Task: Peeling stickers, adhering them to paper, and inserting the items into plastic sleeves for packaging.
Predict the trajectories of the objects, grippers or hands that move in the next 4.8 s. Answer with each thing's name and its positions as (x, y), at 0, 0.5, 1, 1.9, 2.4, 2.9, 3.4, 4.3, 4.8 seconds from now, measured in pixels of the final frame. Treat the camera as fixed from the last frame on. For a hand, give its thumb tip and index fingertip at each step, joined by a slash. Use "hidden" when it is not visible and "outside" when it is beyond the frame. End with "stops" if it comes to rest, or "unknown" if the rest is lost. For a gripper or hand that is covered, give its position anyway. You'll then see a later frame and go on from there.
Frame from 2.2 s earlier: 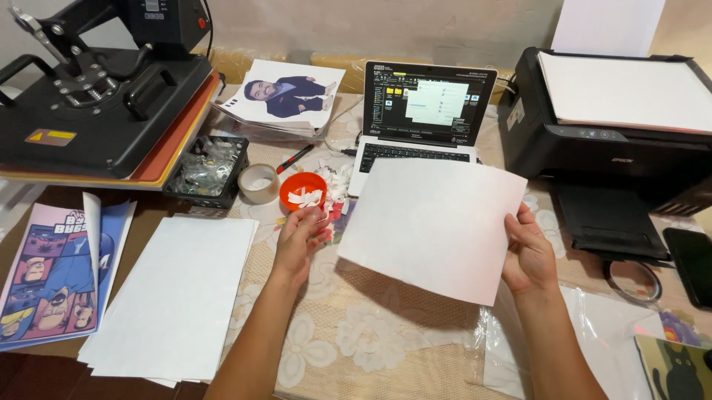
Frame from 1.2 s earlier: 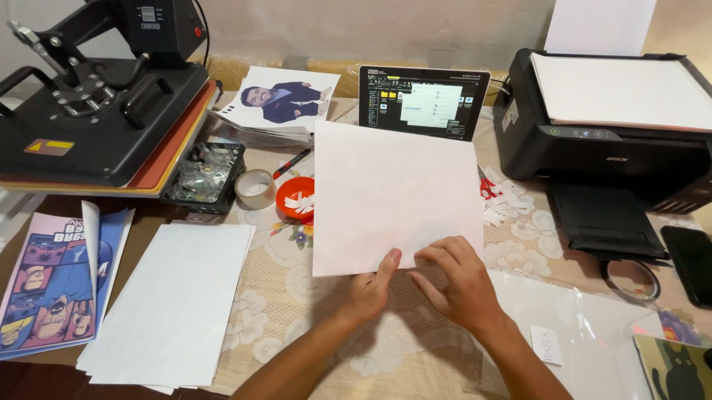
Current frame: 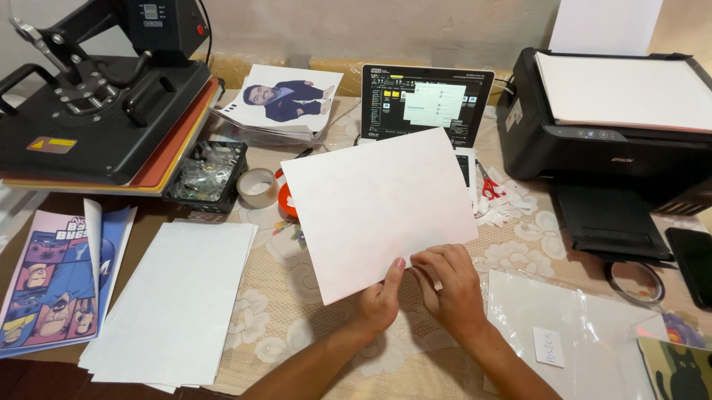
white paper sheets: (380, 211) (371, 208) (362, 217) (362, 218) (360, 217) (378, 219) (393, 222) (404, 230) (363, 214)
left hand: (401, 261)/(400, 303) (402, 269)/(403, 252) (403, 273)/(403, 250) (402, 275)/(399, 251) (401, 275)/(400, 251) (409, 283)/(403, 257) (408, 274)/(412, 265) (401, 261)/(403, 305) (378, 250)/(372, 294)
right hand: (417, 264)/(415, 258) (425, 272)/(417, 276) (415, 266)/(413, 263) (417, 268)/(413, 264) (417, 271)/(417, 271) (418, 267)/(428, 276) (434, 271)/(433, 279) (415, 276)/(425, 287) (406, 279)/(412, 282)

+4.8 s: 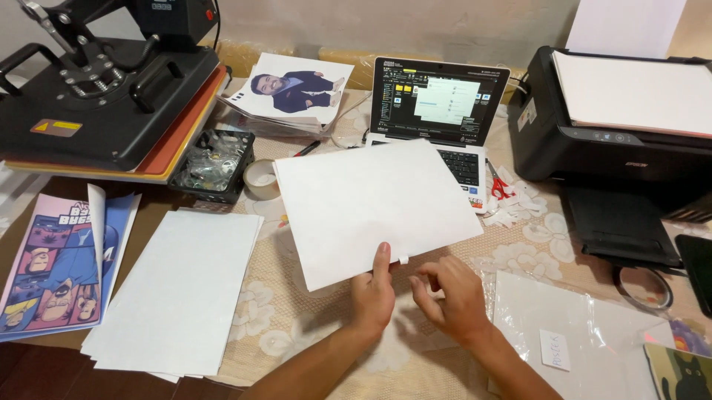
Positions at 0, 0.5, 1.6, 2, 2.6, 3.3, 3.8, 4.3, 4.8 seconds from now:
white paper sheets: (373, 209) (391, 213) (435, 221) (398, 225) (374, 284) stops
small white sticker strip: (404, 259) (410, 266) hidden hidden (542, 206) (530, 231) (525, 239) (525, 237) (493, 240)
left hand: (386, 246)/(379, 289) (393, 248)/(383, 295) (403, 252)/(404, 254) (369, 262)/(369, 248) (355, 304)/(360, 314) (435, 272)/(430, 268) (482, 223)/(481, 226) (481, 215)/(482, 214) (471, 246)/(473, 243)
right hand: (415, 276)/(420, 279) (413, 270)/(411, 272) (434, 275)/(441, 277) (482, 237)/(481, 238) (552, 211)/(550, 203) (527, 237)/(534, 223) (522, 245)/(538, 231) (521, 244)/(527, 246) (494, 249)/(510, 238)

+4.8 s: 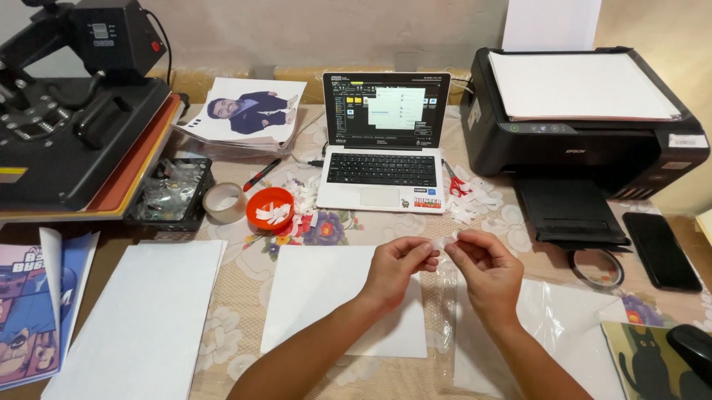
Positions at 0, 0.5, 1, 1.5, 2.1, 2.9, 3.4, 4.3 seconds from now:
small white sticker strip: (447, 239) (496, 223) (500, 230) (499, 232) (446, 240) (442, 247) stops
left hand: (429, 246)/(432, 243) (432, 225)/(433, 225) (444, 200)/(453, 194) (459, 218)/(458, 217) (431, 246)/(433, 239) (431, 251)/(437, 242) stops
right hand: (448, 247)/(462, 235) (493, 225)/(511, 218) (489, 231)/(504, 224) (485, 233)/(502, 225) (448, 251)/(461, 239) (442, 257)/(453, 245) stops

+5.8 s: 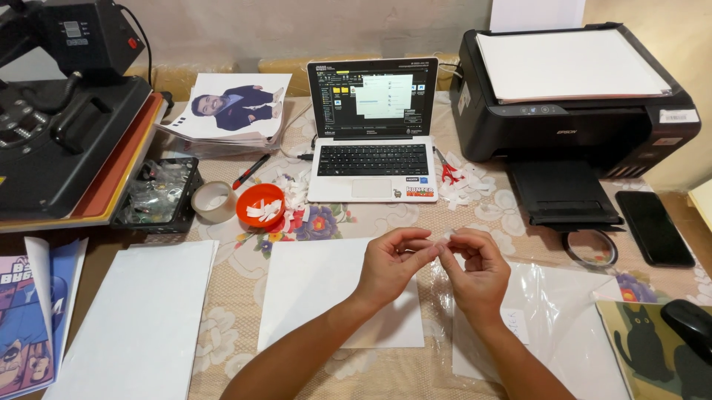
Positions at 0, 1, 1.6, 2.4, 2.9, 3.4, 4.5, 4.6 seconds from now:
small white sticker strip: (441, 238) (439, 244) (442, 250) (442, 248) (447, 245) (445, 248) (418, 258) (417, 259)
left hand: (435, 252)/(429, 231) (434, 253)/(414, 230) (429, 254)/(410, 231) (431, 255)/(425, 231) (436, 264)/(439, 228) (435, 257)/(430, 237) (240, 201)/(242, 190) (239, 201)/(242, 190)
right hand: (440, 246)/(454, 237) (440, 243)/(447, 234) (440, 253)/(439, 239) (454, 242)/(442, 249) (465, 238)/(451, 249) (462, 238)/(447, 251) (425, 256)/(419, 260) (423, 256)/(417, 261)

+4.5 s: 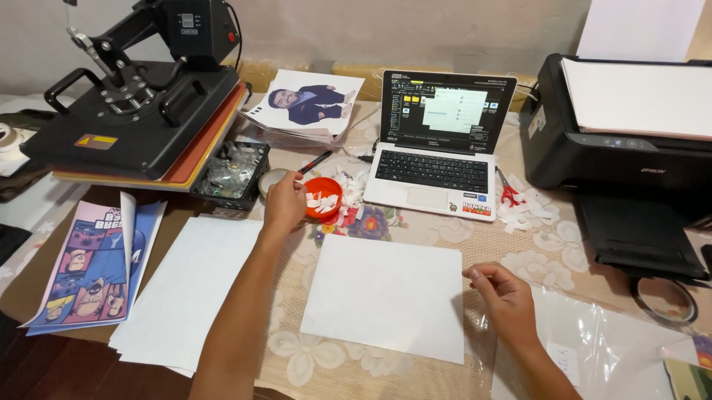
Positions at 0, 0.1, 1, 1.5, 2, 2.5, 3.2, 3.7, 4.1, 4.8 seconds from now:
white paper sheets: (386, 294) (386, 294) (385, 293) (386, 289) (395, 277) (432, 251) (435, 235) (428, 235) (418, 244) (414, 240)
left hand: (300, 189)/(303, 180) (298, 189)/(302, 179) (344, 257)/(321, 236) (339, 257)/(327, 235) (329, 242)/(339, 216) (372, 281)/(381, 271) (398, 284)/(429, 264) (411, 295)/(436, 272) (405, 296)/(440, 271) (420, 312)/(444, 293)
right hand: (473, 272)/(466, 275) (471, 272)/(464, 276) (461, 274)/(464, 263) (461, 274)/(469, 262) (461, 279)/(473, 269) (509, 260)/(523, 246) (417, 321)/(425, 321) (428, 318)/(434, 319) (427, 312)/(428, 310) (424, 315)/(430, 309)

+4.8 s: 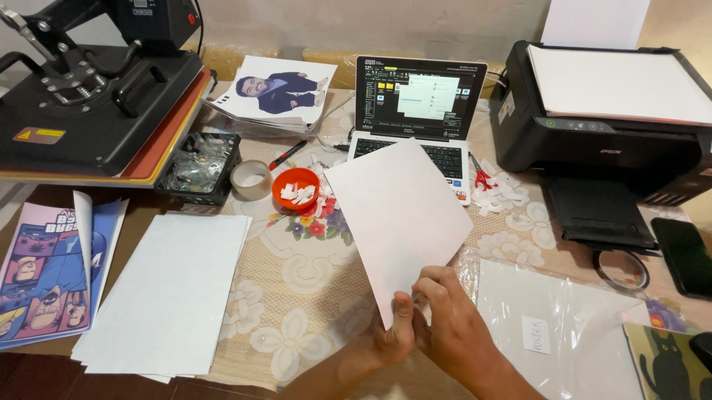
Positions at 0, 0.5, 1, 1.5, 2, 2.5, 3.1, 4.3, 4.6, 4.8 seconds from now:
white paper sheets: (398, 223) (405, 236) (401, 241) (389, 242) (388, 243) (388, 243) (387, 246) (391, 240) (396, 244) (406, 250)
left hand: (407, 294)/(428, 275) (403, 297)/(428, 271) (385, 260)/(403, 299) (401, 276)/(409, 294) (401, 270)/(409, 296) (404, 274)/(406, 301) (408, 274)/(413, 301) (408, 248)/(418, 295) (384, 291)/(406, 286) (389, 292)/(404, 279)
right hand: (410, 297)/(417, 290) (441, 287)/(428, 300) (442, 284)/(427, 300) (429, 289)/(424, 303) (426, 287)/(422, 300) (428, 288)/(423, 305) (418, 291)/(433, 317) (410, 305)/(417, 304) stops

